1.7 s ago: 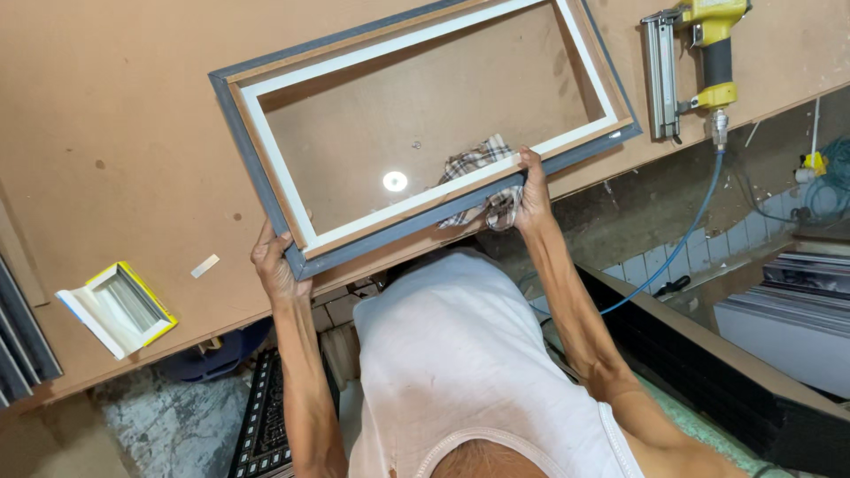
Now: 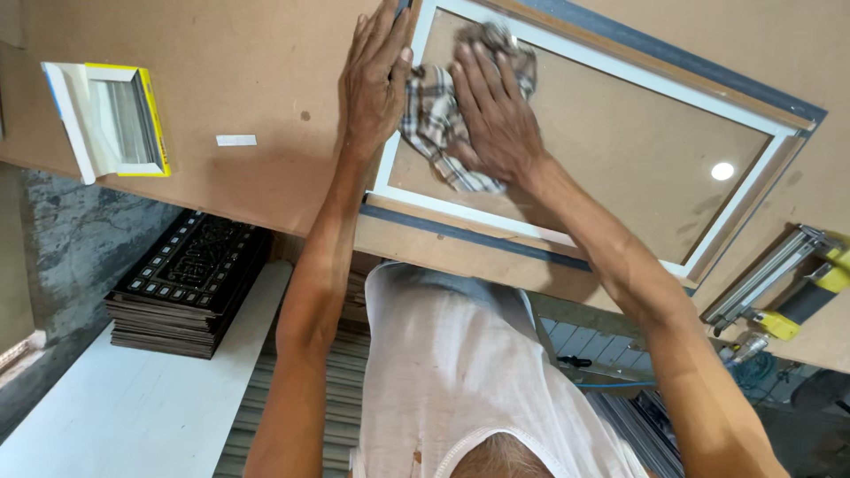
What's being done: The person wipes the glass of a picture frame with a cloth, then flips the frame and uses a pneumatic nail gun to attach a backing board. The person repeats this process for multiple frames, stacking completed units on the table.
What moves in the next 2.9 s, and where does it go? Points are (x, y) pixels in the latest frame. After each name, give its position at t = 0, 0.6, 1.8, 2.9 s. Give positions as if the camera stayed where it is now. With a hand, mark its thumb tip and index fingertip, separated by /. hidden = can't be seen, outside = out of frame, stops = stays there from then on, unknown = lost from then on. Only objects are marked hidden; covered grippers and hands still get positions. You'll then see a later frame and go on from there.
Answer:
rectangular picture frame with glass: (584, 139) (590, 149) (551, 145) (576, 156)
plaid cloth: (458, 113) (546, 176) (625, 221) (438, 70)
left hand: (405, 41)/outside (394, 35)/(406, 10) (383, 60)/(379, 16) (425, 127)/(443, 79)
right hand: (443, 143)/(461, 66) (513, 213)/(532, 147) (599, 232)/(664, 212) (476, 74)/(456, 33)

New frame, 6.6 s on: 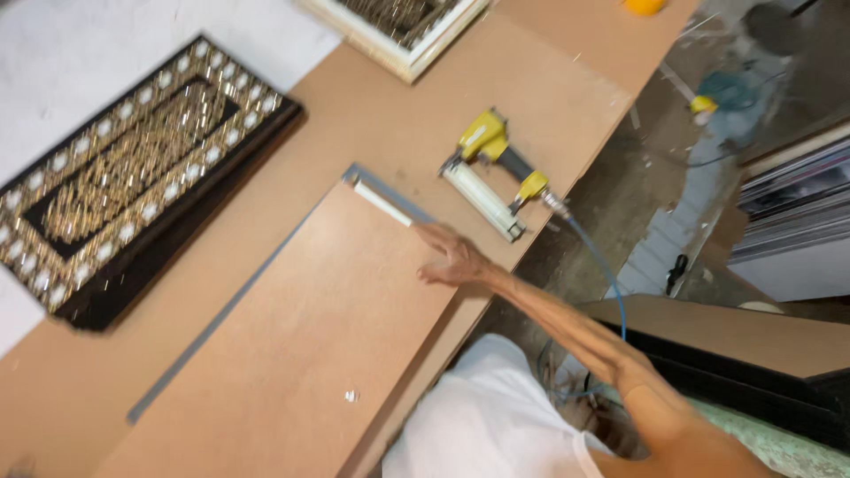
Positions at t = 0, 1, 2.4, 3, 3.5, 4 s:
rectangular picture frame with glass: (299, 345) (299, 345) (334, 335) (326, 344) (330, 347) (320, 326)
backing board with black and gold calligraphy face: (286, 356) (311, 328) (340, 332) (329, 343) (332, 346) (320, 326)
right hand: (422, 277)/(418, 227) (433, 258)/(427, 214) (440, 242)/(430, 203) (478, 263)/(459, 222) (484, 259)/(464, 228) (457, 260)/(431, 221)

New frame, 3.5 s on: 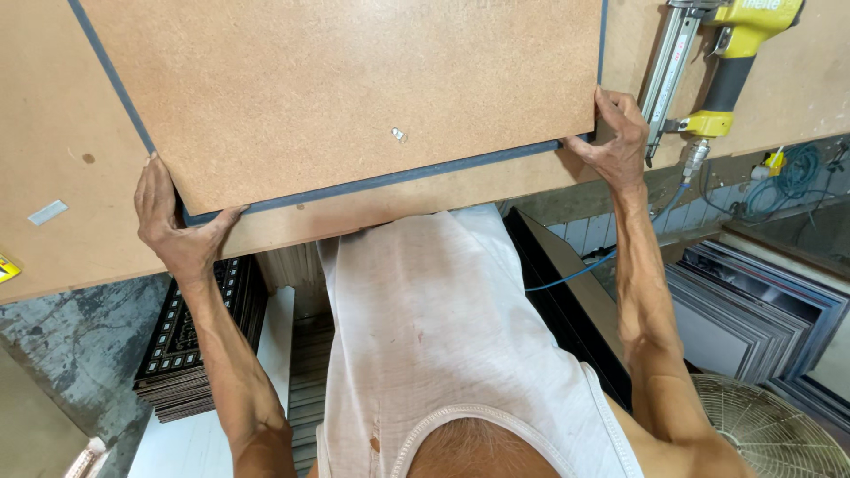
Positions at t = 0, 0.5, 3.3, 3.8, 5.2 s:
rectangular picture frame with glass: (356, 82) (367, 47) (354, 16) (343, 24) (353, 85)
backing board with black and gold calligraphy face: (356, 82) (367, 47) (354, 16) (343, 24) (353, 85)
yellow pneumatic nail gun: (720, 60) (720, 60) (720, 60) (720, 60) (656, 153)
left hand: (248, 207)/(162, 161) (278, 194)/(200, 148) unknown
right hand: (565, 139)/(592, 91) (556, 119)/(587, 50) (557, 122)/(581, 82) (540, 133)/(565, 87) (660, 181)/(667, 142)

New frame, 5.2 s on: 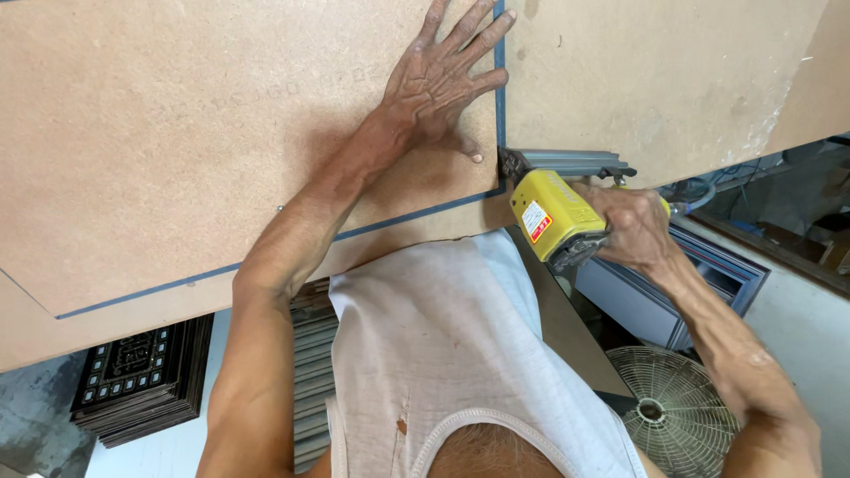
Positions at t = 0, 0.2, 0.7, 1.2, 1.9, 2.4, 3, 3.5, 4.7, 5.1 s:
rectangular picture frame with glass: (246, 133) (249, 138) (252, 137) (250, 146) (245, 128) (248, 128) (235, 125) (251, 114) (210, 127) (215, 126)
backing board with black and gold calligraphy face: (246, 133) (249, 138) (252, 137) (250, 146) (246, 132) (248, 130) (236, 129) (251, 117) (211, 131) (217, 130)
yellow pneumatic nail gun: (560, 206) (559, 208) (559, 205) (559, 207) (572, 102) (577, 90) (593, 109) outside (376, 1) outside
left hand: (474, 164)/(493, 82) (471, 163)/(494, 83) (471, 162)/(497, 81) (473, 165)/(499, 81) outside outside outside (10, 46)/outside (6, 16)/outside (17, 13)/outside
right hand: (570, 225)/(575, 188) (567, 230)/(571, 189) (567, 229)/(568, 186) (569, 235)/(570, 186) (581, 139)/(590, 98) (590, 126)/(599, 86) (597, 149)/(603, 93) (539, 47)/(543, 11) (399, 53)/(390, 6) (393, 51)/(384, 6)

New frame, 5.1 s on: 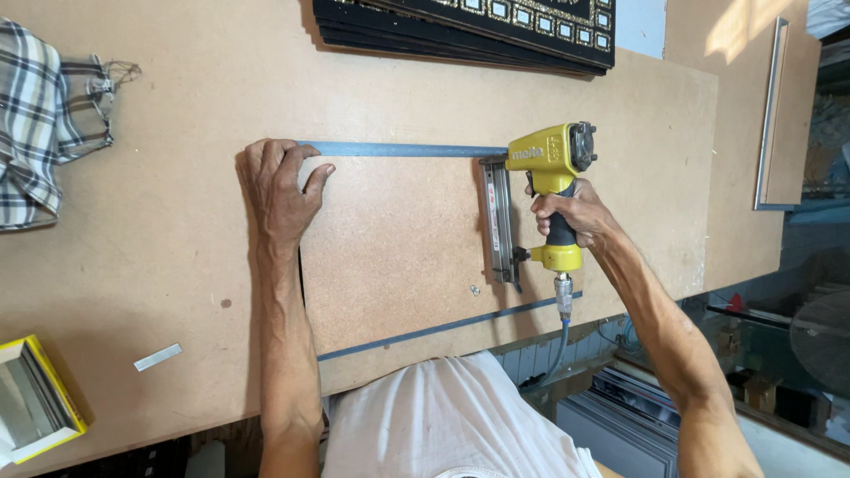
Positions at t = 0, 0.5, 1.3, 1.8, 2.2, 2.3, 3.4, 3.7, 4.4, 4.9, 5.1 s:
rectangular picture frame with glass: (425, 242) (452, 238) (434, 240) (412, 231) (400, 244) (401, 245) (402, 243) (406, 239) (427, 232) (436, 249) (438, 248)
backing board with black and gold calligraphy face: (425, 244) (452, 238) (434, 240) (402, 239) (397, 251) (398, 252) (402, 243) (406, 239) (427, 232) (436, 249) (438, 248)
yellow pneumatic nail gun: (547, 186) (451, 216) (323, 189) (308, 204) (220, 246) (219, 245) (227, 455) (249, 452) (375, 426) (493, 375) (548, 354)
left hand: (334, 172)/(315, 156) (351, 167)/(322, 136) (361, 178)/(334, 150) (359, 202)/(313, 158) (346, 238)/(317, 214) (346, 236)/(319, 215) (339, 305)/(318, 293) (337, 296)/(319, 285) (339, 311)/(352, 297) (385, 316)/(385, 300) (425, 309)/(442, 294)
right hand: (539, 212)/(530, 192) (463, 186)/(451, 164) (444, 206)/(429, 181) (447, 211)/(429, 184) (419, 214)/(394, 190) (418, 212)/(394, 189) (413, 296)/(388, 269) (421, 292)/(394, 268) (460, 355)/(455, 343) (517, 360)/(504, 333) (540, 363)/(528, 338)

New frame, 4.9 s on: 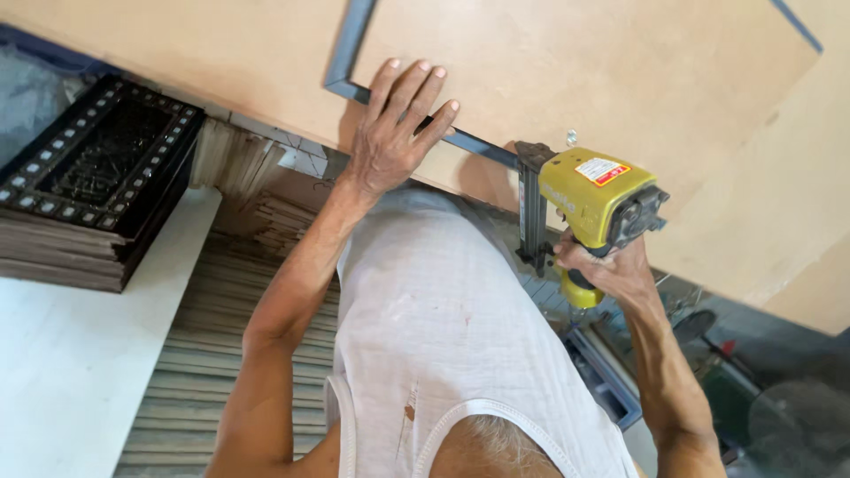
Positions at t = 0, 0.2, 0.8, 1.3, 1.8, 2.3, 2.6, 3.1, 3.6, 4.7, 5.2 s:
rectangular picture frame with glass: (558, 66) (555, 76) (531, 91) (485, 90) (482, 97) (515, 13) (525, 15) (642, 136) (777, 184) hidden hidden
backing board with black and gold calligraphy face: (558, 66) (555, 76) (531, 91) (485, 90) (482, 97) (515, 13) (525, 15) (651, 143) (787, 177) hidden hidden
yellow pneumatic nail gun: (587, 206) (655, 232) (654, 245) (721, 282) (723, 280) (803, 247) outside outside outside hidden hidden
left hand: (447, 123)/(460, 101) (493, 145)/(523, 136) (503, 159)/(520, 154) (565, 195)/(588, 191) (566, 202)/(586, 196) (429, 11)/outside outside (557, 241)/(590, 176) (842, 48)/outside unknown
right hand: (560, 252)/(564, 218) (577, 271)/(582, 240) (575, 288)/(582, 257) (623, 308)/(632, 281) (632, 310)/(641, 282) (709, 223)/(735, 215) (668, 126)/(662, 132) (663, 310)/(661, 302) (677, 290)/(684, 285) unknown

